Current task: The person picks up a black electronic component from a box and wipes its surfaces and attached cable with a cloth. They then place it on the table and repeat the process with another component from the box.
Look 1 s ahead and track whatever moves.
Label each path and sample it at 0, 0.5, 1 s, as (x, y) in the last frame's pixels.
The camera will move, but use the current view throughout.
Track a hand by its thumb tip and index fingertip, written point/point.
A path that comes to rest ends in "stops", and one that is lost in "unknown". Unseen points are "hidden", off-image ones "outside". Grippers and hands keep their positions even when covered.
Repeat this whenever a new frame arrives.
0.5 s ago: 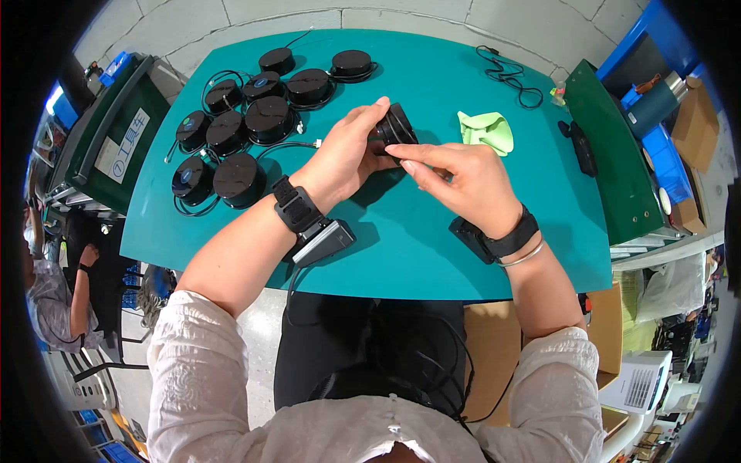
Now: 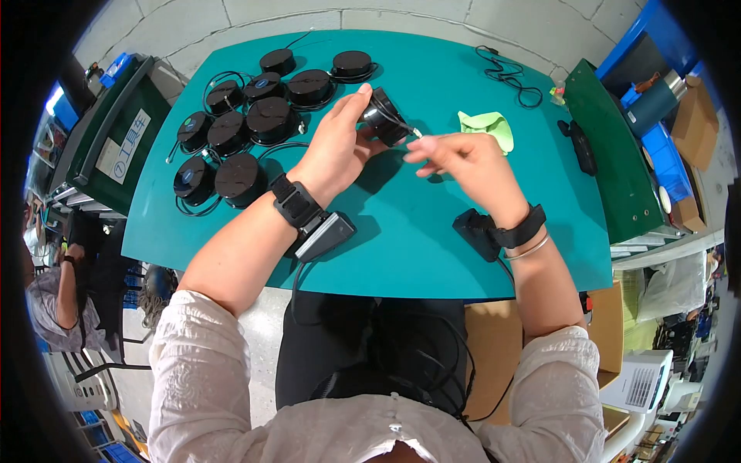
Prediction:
round black component with cable: (383, 118) (413, 132) (385, 109)
left hand: (365, 86)/(381, 100) (416, 122)/(405, 100) (320, 57)/(327, 52)
right hand: (418, 148)/(413, 152) (405, 165)/(412, 101) (379, 134)/(378, 86)

